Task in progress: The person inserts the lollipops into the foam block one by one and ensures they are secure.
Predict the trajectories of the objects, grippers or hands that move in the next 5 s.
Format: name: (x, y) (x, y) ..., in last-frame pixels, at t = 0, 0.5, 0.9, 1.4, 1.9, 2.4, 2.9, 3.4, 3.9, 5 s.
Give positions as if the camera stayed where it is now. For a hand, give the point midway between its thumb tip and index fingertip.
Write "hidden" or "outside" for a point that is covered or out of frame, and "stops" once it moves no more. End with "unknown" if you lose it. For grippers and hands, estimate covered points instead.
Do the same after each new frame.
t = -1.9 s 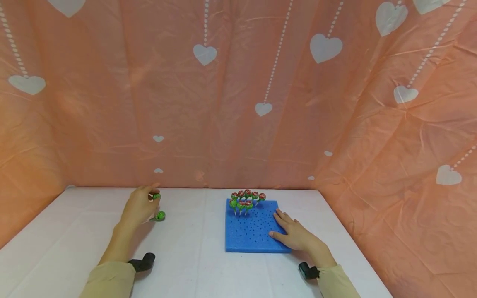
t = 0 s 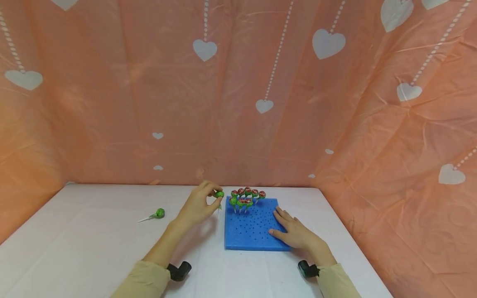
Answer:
green and red lollipop: (219, 195) (235, 196) (246, 196) (256, 197) (256, 200) (255, 201) stops
left hand: (219, 195) (233, 196) (245, 195) (256, 198) (257, 201) (256, 203) (255, 205) (255, 204) (246, 200) (179, 202)

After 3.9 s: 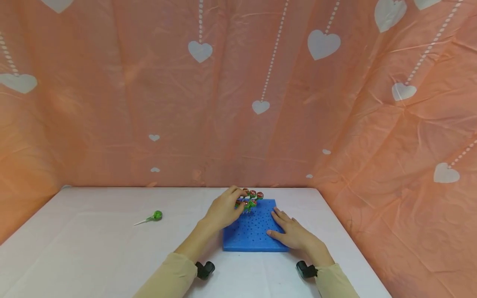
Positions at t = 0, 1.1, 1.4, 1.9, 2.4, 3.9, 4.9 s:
green and red lollipop: (157, 216) hidden hidden (156, 213) (157, 213) (184, 201) (217, 197)
left hand: (243, 201) (176, 204) (163, 210) (158, 216) (158, 217) (186, 203) (217, 199)

